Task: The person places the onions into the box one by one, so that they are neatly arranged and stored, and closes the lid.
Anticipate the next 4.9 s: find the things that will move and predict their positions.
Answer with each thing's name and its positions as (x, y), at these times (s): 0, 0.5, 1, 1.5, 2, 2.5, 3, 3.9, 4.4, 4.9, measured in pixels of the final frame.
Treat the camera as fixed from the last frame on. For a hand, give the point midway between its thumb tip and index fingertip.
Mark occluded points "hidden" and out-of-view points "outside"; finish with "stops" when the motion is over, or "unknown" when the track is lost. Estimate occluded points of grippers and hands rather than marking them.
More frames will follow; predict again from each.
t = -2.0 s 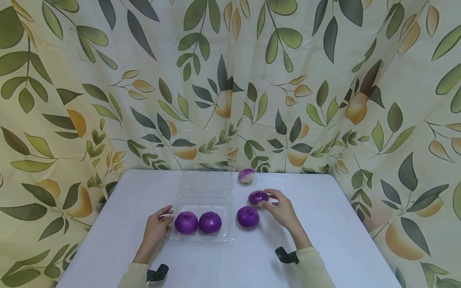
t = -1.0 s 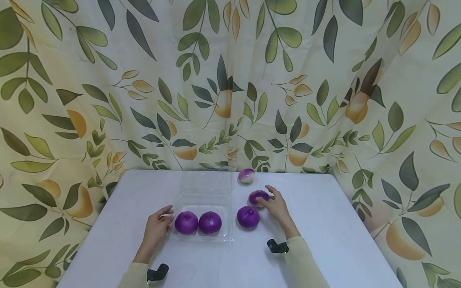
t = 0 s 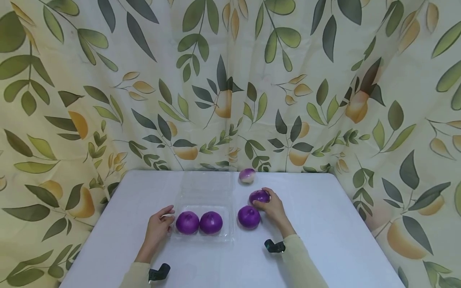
glossy purple onion: (259, 198) (263, 193) (264, 192) (265, 189) (262, 187) (256, 191) (250, 193) (235, 202) (228, 205) (220, 206)
right hand: (267, 195) (270, 190) (271, 188) (272, 185) (270, 184) (263, 188) (257, 190) (243, 199) (235, 202) (228, 203)

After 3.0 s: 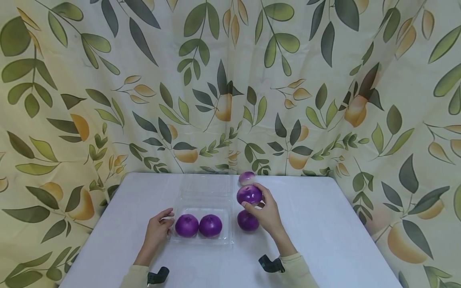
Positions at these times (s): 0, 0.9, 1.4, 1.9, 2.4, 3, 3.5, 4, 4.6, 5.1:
glossy purple onion: (249, 196) (235, 204) (227, 207) (220, 209) (215, 212) (207, 209) (201, 207) (198, 207) (194, 205) (193, 206)
right hand: (256, 193) (242, 202) (234, 205) (227, 206) (222, 208) (215, 206) (208, 202) (204, 202) (200, 200) (200, 201)

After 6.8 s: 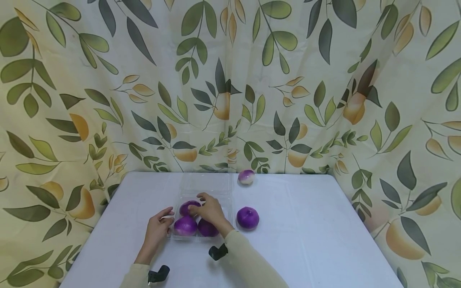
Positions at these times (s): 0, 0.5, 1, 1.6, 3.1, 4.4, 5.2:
right hand: (201, 201) (203, 197) (206, 193) (215, 192) (243, 193) (260, 201) (259, 208)

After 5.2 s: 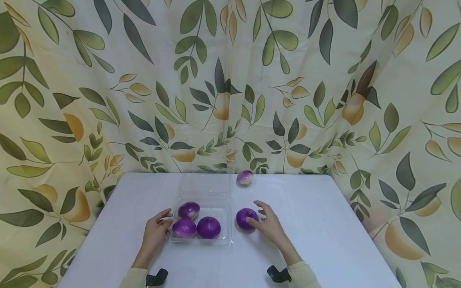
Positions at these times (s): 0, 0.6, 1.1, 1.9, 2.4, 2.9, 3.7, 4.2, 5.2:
purple onion with pointed tip: (247, 219) (247, 219) (248, 219) (247, 222) (248, 222) (252, 216) (250, 211) (247, 208) (233, 206)
right hand: (259, 209) (256, 214) (255, 216) (253, 221) (255, 220) (259, 214) (257, 207) (255, 205) (240, 202)

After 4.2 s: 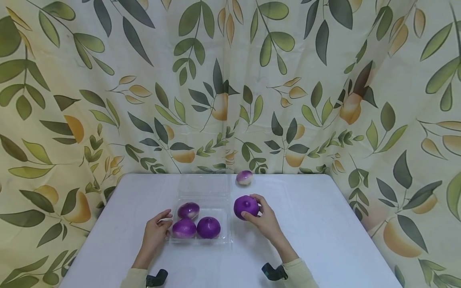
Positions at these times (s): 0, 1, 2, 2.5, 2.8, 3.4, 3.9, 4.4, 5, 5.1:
purple onion with pointed tip: (246, 207) (232, 205) (219, 206) (217, 205) (213, 207) stops
right hand: (254, 204) (239, 201) (228, 202) (225, 201) (221, 202) stops

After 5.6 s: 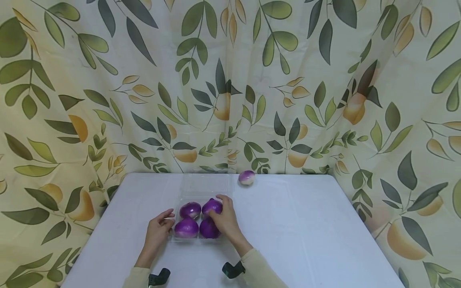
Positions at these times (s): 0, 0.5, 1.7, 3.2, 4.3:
right hand: (221, 203) (224, 197) (245, 193) (261, 180) (258, 176)

